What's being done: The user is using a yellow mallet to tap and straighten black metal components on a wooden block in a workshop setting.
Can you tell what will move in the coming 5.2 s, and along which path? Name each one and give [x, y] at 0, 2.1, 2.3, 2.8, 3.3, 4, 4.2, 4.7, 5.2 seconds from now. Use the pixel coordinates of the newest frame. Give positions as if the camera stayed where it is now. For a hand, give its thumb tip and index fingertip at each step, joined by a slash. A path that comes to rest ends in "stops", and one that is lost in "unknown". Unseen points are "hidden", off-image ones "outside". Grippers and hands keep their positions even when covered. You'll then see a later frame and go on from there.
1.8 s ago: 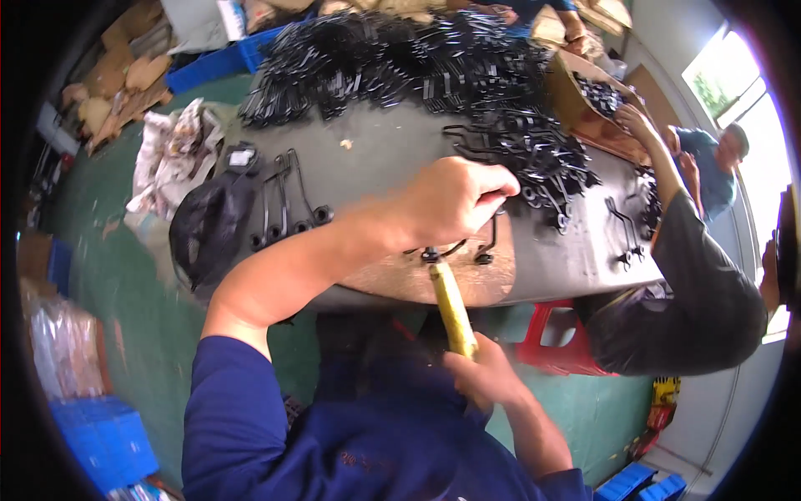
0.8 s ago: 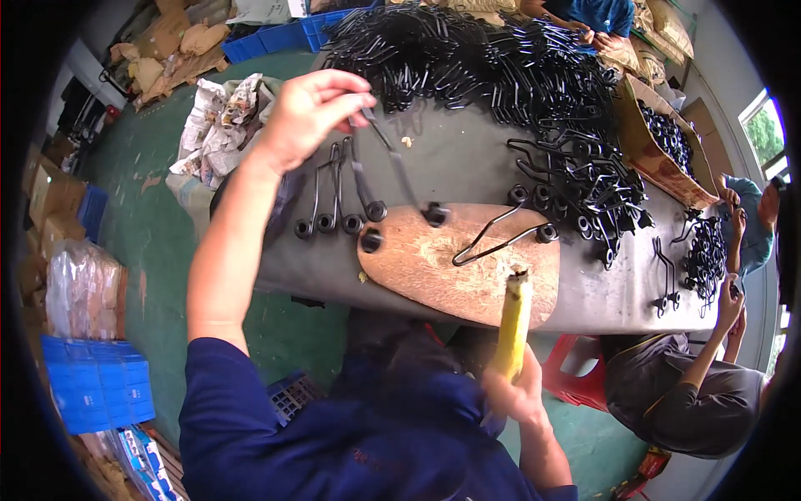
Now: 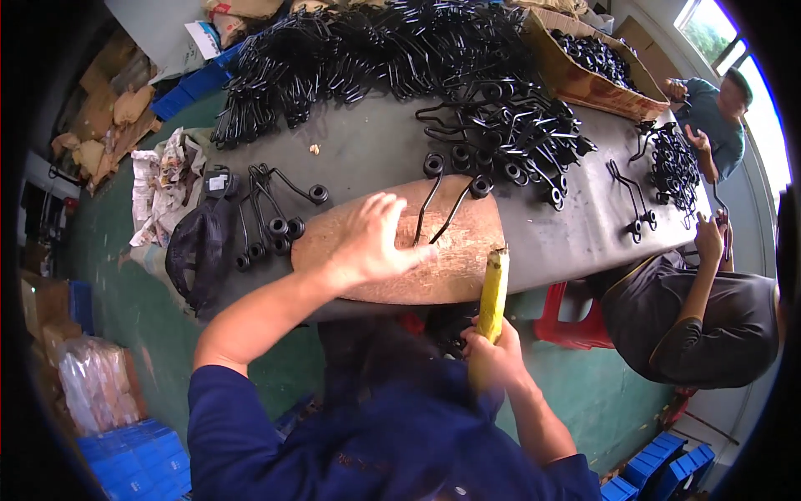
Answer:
yellow mallet: [491, 309] [528, 282] [527, 284] [522, 289] [523, 273] [458, 318] [536, 422] [491, 307] [529, 281]
black bent wire component: [444, 207] [262, 205] hidden hidden hidden hidden hidden hidden hidden
black bent wire component: hidden hidden hidden [511, 65] [400, 207] [402, 245] [410, 237] [287, 171] hidden
left hand: [426, 252]/[410, 214] [258, 150]/[247, 152] [405, 102]/[400, 91] [492, 87]/[485, 79] [401, 175]/[416, 175] [419, 202]/[416, 210] [426, 195]/[420, 201] [272, 109]/[280, 123] [414, 92]/[408, 82]
right hand: [469, 335]/[474, 321] [505, 302]/[515, 296] [502, 309]/[512, 300] [499, 311]/[510, 297] [497, 304]/[509, 294] [444, 343]/[461, 331] [430, 380]/[443, 363] [471, 345]/[487, 329] [503, 305]/[514, 296]

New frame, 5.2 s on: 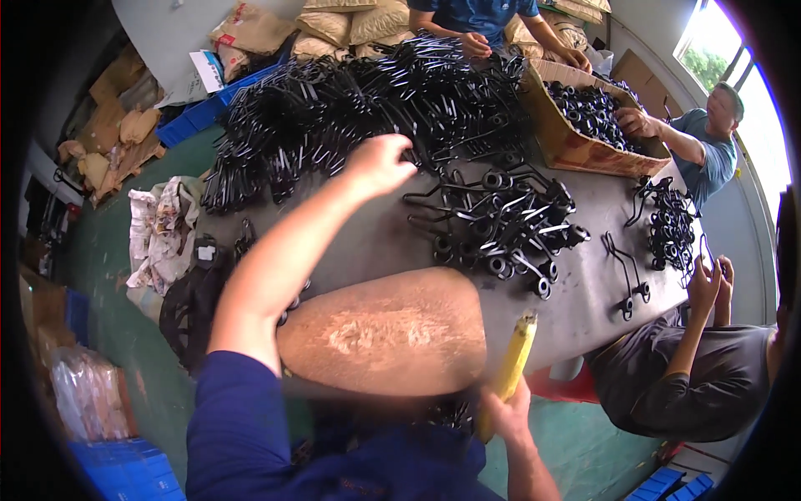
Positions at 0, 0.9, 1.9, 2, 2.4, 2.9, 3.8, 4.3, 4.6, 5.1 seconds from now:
yellow mallet: [511, 366] [508, 370] [400, 413] [441, 411] [519, 363] [513, 364] [446, 397] [389, 416] [456, 400] [369, 394]
black bent wire component: hidden [445, 266] [386, 331] [350, 306] [260, 266] hidden hidden hidden hidden hidden
black bent wire component: hidden hidden hidden hidden [434, 199] [442, 195] [384, 346] [378, 348] [259, 291] [343, 333]
left hand: [403, 167]/[398, 155] [454, 236]/[431, 224] [374, 298]/[357, 292] [326, 262]/[313, 268] [238, 232]/[233, 225] [413, 201]/[412, 197] [405, 315]/[400, 309] [399, 309]/[393, 304] [245, 226]/[255, 231] [352, 292]/[352, 292]
right hand: [483, 388]/[495, 379] [479, 397]/[493, 386] [398, 454]/[418, 434] [424, 444]/[442, 423] [492, 380]/[503, 372] [488, 384]/[499, 376] [427, 420]/[442, 410] [381, 437]/[400, 423] [433, 435]/[445, 418] [364, 435]/[380, 419]

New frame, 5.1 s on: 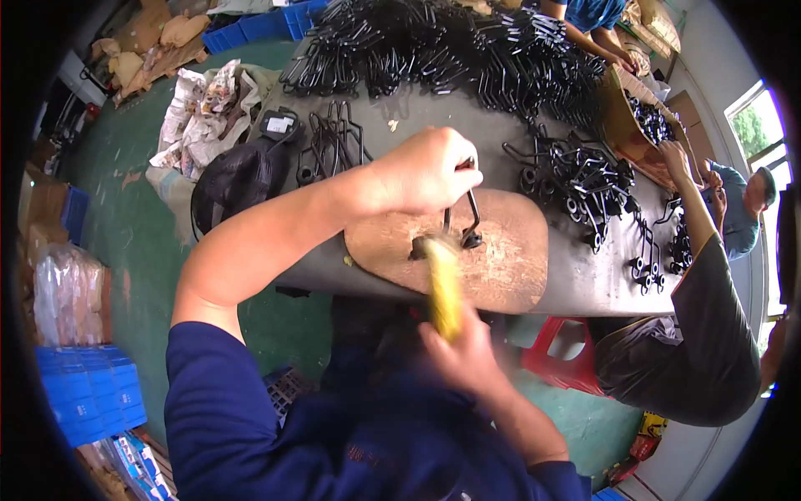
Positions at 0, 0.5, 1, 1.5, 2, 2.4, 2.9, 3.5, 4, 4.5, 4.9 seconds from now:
yellow mallet: [444, 294] [537, 304] [555, 309] [553, 308] [541, 314] [534, 322] [529, 319] [532, 322] [529, 326] [523, 326] [460, 334]
black bent wire component: [457, 213] [374, 133] hidden hidden hidden hidden hidden hidden hidden hidden hidden
black bent wire component: hidden hidden hidden [566, 164] [574, 163] [566, 133] [508, 157] [500, 132] [517, 245] [510, 262] [506, 248]
left hand: [474, 177]/[466, 181] [363, 72]/[364, 84] [558, 182]/[531, 175] [562, 153]/[552, 161] [576, 132]/[568, 151] [563, 96]/[549, 115] [529, 131]/[514, 136] [517, 103]/[513, 104] [539, 216]/[533, 216] [537, 228]/[518, 228] [530, 214]/[508, 214]
right hand: [431, 339]/[448, 325] [513, 326]/[525, 321] [535, 320]/[545, 322] [532, 319]/[542, 320] [518, 324]/[529, 326] [511, 335]/[522, 336] [506, 333]/[516, 331] [510, 333]/[520, 330] [507, 344]/[520, 339] [498, 349]/[510, 344] [451, 374]/[470, 361]

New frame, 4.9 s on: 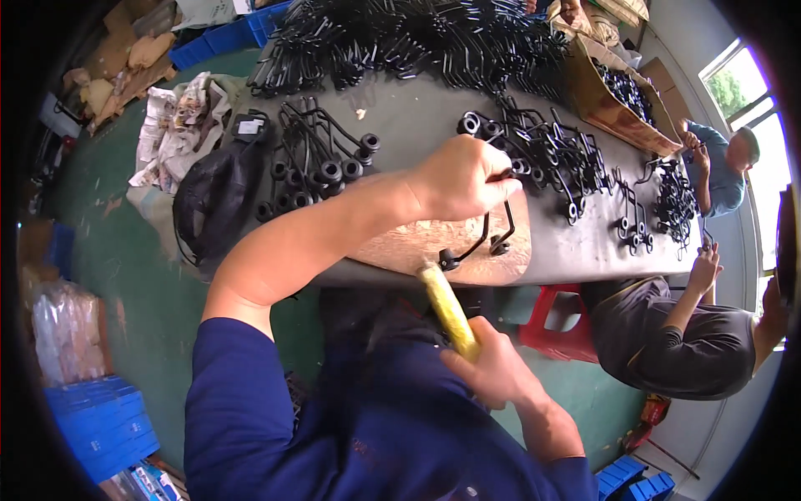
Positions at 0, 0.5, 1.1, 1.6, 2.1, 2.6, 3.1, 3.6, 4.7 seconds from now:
yellow mallet: [453, 319] [537, 287] [543, 283] [548, 295] [514, 292] [485, 314] [542, 282] [541, 285] [432, 347]
black bent wire component: [491, 225] [316, 146] hidden hidden hidden hidden hidden hidden hidden
black bent wire component: [489, 151] [489, 151] [493, 165] [493, 209] [480, 229] [465, 206] [323, 136] hidden hidden
black bent wire component: [489, 180] [489, 180] [489, 180] [489, 180] [489, 180] [489, 180] [489, 180] [496, 159] [478, 246]
left hand: [512, 190]/[490, 192] [304, 91]/[298, 105] [451, 197]/[442, 189] [475, 181]/[475, 180] [512, 195]/[499, 191] [482, 164]/[475, 163] [326, 93]/[314, 79] [465, 195]/[461, 148] [500, 199]/[498, 199]
right hand: [447, 361]/[466, 346] [511, 311]/[520, 302] [513, 304]/[522, 292] [518, 313]/[528, 305] [489, 318]/[501, 310] [465, 353]/[484, 338] [516, 300]/[524, 294] [513, 301]/[520, 290] [429, 366]/[446, 358]

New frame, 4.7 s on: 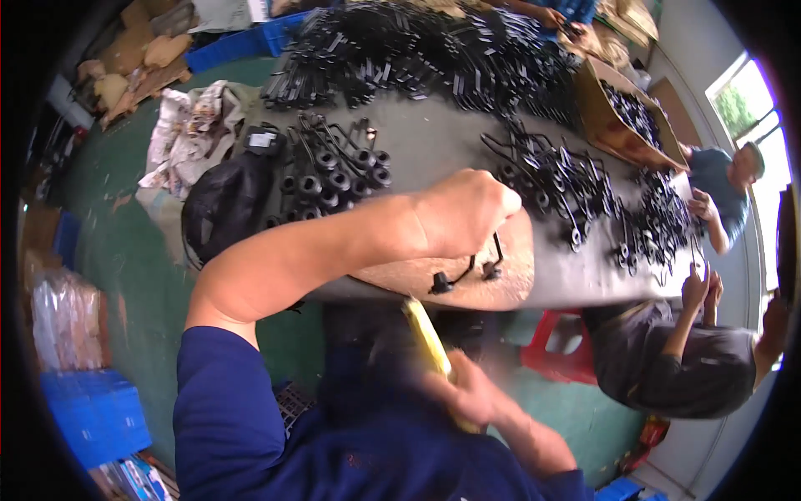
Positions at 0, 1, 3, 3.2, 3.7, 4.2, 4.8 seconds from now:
yellow mallet: [433, 353] [519, 246] hidden hidden [514, 262] [529, 249] [528, 284]
black bent wire component: [478, 254] [391, 141] hidden hidden hidden hidden hidden
bunch of black wire components: [328, 173] [328, 173] [265, 460] [250, 474] hidden hidden hidden
left hand: [502, 207]/[500, 207] [371, 81]/[374, 80] [259, 479]/[262, 465] [248, 489]/[256, 477] [246, 393]/[244, 394] [534, 184]/[534, 170] [601, 156]/[589, 150]
right hand: [430, 372]/[447, 363] [523, 273]/[542, 258] [248, 391]/[243, 378] [282, 311]/[283, 298] [453, 294]/[456, 275] [529, 281]/[541, 252] [527, 305]/[498, 307]

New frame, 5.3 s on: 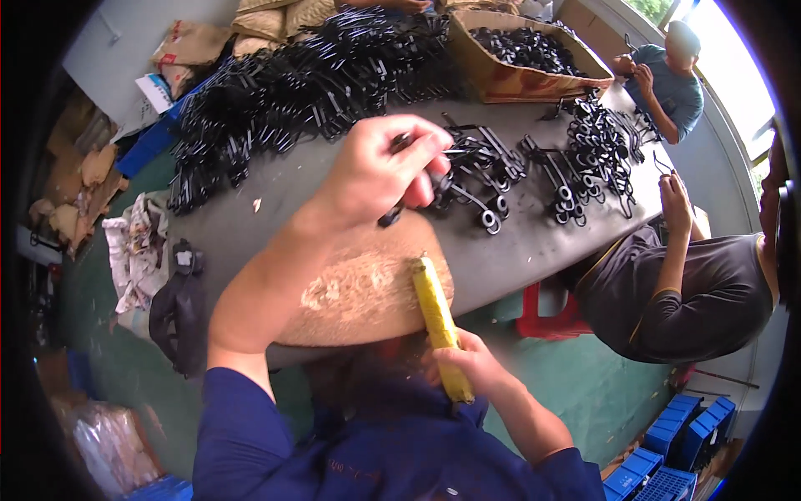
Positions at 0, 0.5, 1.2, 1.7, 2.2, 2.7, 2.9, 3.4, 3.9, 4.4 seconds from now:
yellow mallet: [439, 323] [429, 336] [370, 363] [492, 292] [504, 279] [511, 296] [543, 424] [450, 441] [469, 444] [424, 348]
black bent wire component: [413, 182] [328, 304] [334, 313] [240, 250] stops
black bent wire component: hidden hidden hidden hidden [457, 143] [424, 209] [369, 302] [373, 300] [348, 270] [327, 251]
left hand: [444, 144]/[451, 152] [344, 245]/[348, 237] [362, 258]/[366, 250] [211, 209]/[211, 207] [459, 120]/[438, 117] [423, 154]/[426, 139] [362, 277]/[361, 267] [370, 275]/[363, 262] [324, 231]/[313, 230] [280, 210]/[277, 207]
right hand: [434, 352]/[429, 341] [425, 357]/[435, 346] [394, 394]/[402, 379] [471, 322]/[480, 313] [485, 300]/[491, 299] [487, 321]/[493, 309] [461, 397]/[480, 374] [406, 411]/[413, 397] [403, 428]/[411, 404] [419, 376]/[432, 360]

